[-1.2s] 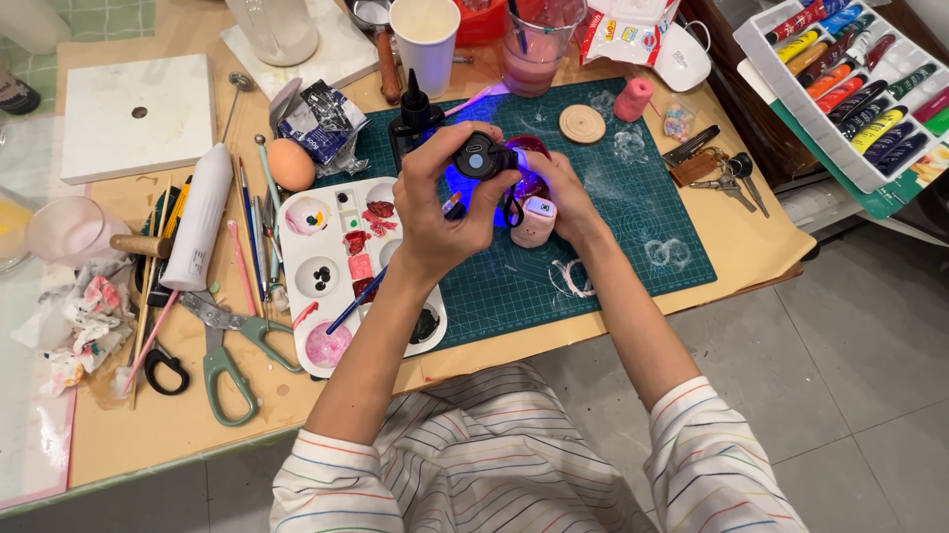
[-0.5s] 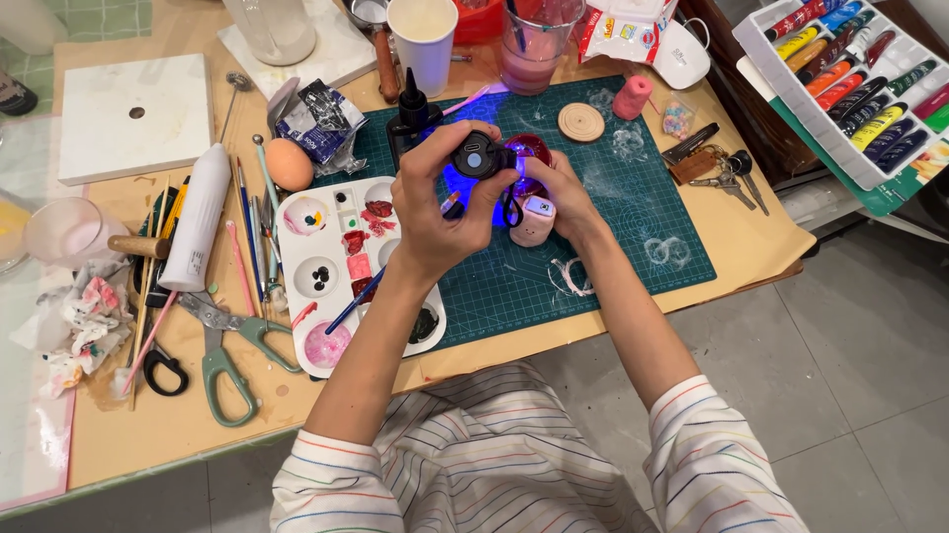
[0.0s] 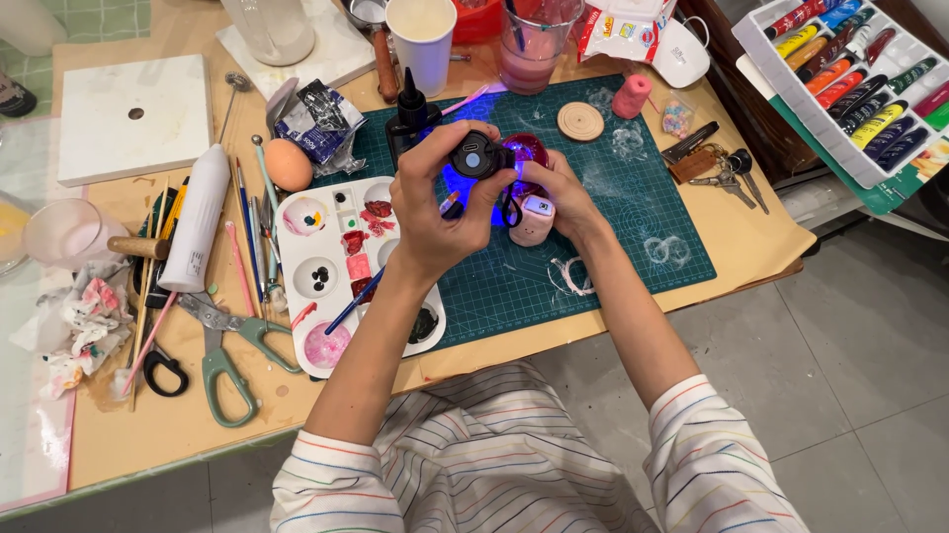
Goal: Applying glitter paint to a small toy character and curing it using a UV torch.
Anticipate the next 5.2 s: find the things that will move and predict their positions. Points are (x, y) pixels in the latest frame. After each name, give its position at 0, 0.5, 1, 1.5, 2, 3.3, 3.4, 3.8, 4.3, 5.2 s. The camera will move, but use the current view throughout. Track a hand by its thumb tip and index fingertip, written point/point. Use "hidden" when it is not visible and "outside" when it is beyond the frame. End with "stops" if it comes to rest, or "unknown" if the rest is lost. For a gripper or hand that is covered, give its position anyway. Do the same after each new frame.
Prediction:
black UV torch: (476, 155) (474, 155) (475, 154) (474, 154) (468, 153) (516, 185) (511, 182) (509, 180) (511, 176) (503, 158)
left hand: (513, 168)/(458, 126) (511, 167)/(458, 126) (511, 167)/(457, 126) (510, 167)/(457, 126) (507, 164)/(450, 126) (544, 200)/(507, 161) (543, 200)/(503, 160) (542, 196)/(499, 158) (541, 191)/(498, 152) (528, 174)/(485, 132)
right hand: (517, 164)/(508, 161) (520, 172)/(510, 170) (521, 179)/(509, 168) (517, 182)/(507, 171) (518, 178)/(509, 170) (530, 152)/(517, 163) (528, 140)/(508, 154) (536, 130)/(511, 144) (543, 124)/(509, 141) (543, 126)/(504, 159)

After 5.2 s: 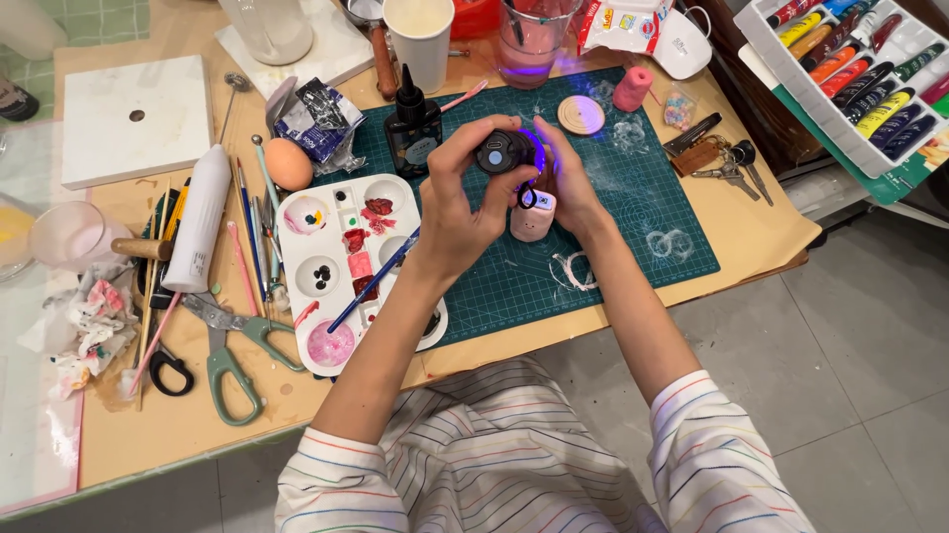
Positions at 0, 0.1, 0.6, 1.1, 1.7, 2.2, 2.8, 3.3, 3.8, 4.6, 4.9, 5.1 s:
black UV torch: (501, 152) (504, 153) (490, 131) (512, 149) (540, 170) (538, 169) (513, 152) (523, 163) (503, 149) (508, 154) stops
left hand: (527, 169)/(483, 127) (531, 169)/(487, 127) (520, 156)/(461, 92) (537, 167)/(507, 112) (552, 191)/(539, 132) (555, 194)/(538, 132) (533, 174)/(509, 124) (540, 185)/(523, 131) (531, 172)/(501, 123) stops
right hand: (543, 121)/(504, 155) (543, 121)/(505, 151) (543, 120)/(504, 150) (547, 124)/(522, 131) (545, 127)/(520, 135) (543, 124)/(514, 138) (537, 122)/(513, 135) (543, 124)/(519, 135) (542, 149)/(514, 162) (529, 161)/(517, 156) stops

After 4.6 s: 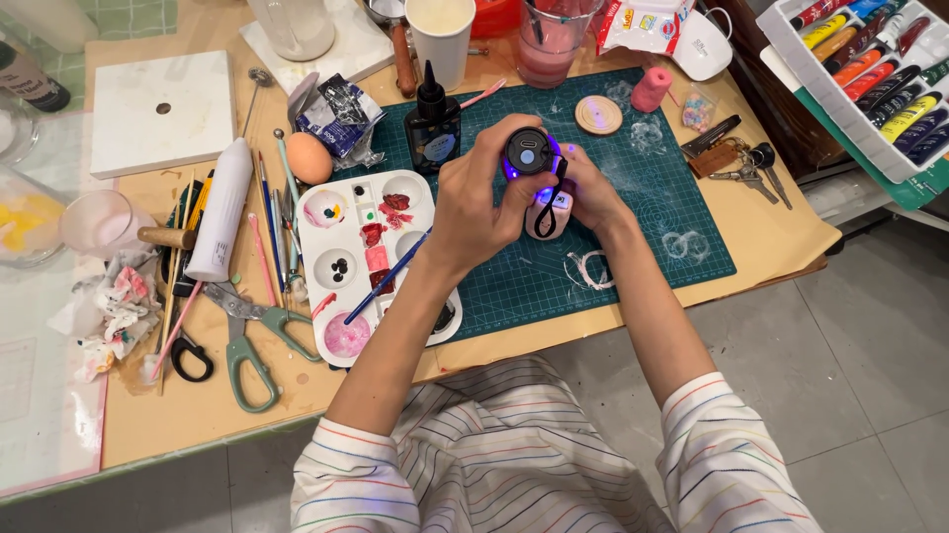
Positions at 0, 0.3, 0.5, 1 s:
right hand: (546, 160)/(534, 155) (544, 163)/(533, 158) (549, 159)/(537, 158) (564, 147)/(538, 156)

